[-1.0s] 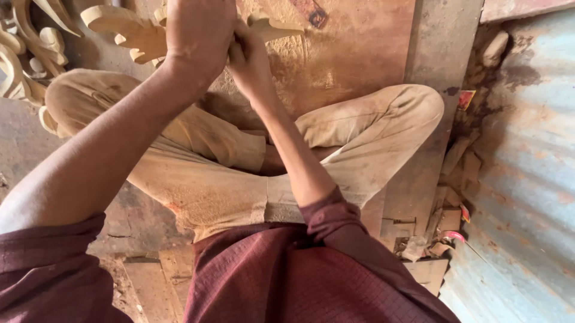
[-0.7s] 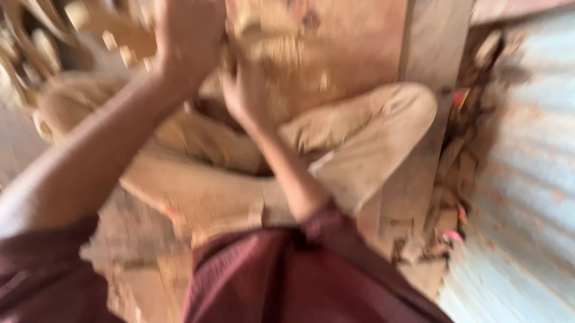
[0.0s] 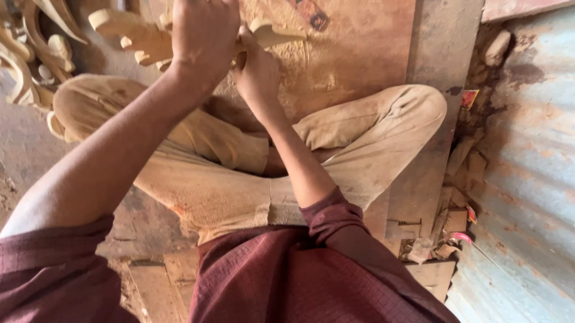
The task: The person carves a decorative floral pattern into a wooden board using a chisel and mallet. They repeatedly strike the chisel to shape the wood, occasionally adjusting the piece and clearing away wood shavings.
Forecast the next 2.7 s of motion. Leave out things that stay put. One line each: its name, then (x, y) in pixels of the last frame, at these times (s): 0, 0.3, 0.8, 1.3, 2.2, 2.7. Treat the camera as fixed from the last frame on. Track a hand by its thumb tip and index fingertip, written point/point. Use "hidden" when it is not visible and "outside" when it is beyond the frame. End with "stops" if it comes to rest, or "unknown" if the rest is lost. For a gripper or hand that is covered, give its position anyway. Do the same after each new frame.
left hand: (232, 34)/(217, 9) (225, 30)/(219, 22) (226, 28)/(213, 6) (213, 26)/(208, 8) (212, 33)/(211, 11) (222, 30)/(219, 26)
right hand: (242, 62)/(241, 35) (242, 60)/(243, 28) (237, 70)/(240, 31) (239, 66)/(245, 30) (233, 55)/(234, 32) (236, 63)/(243, 20)

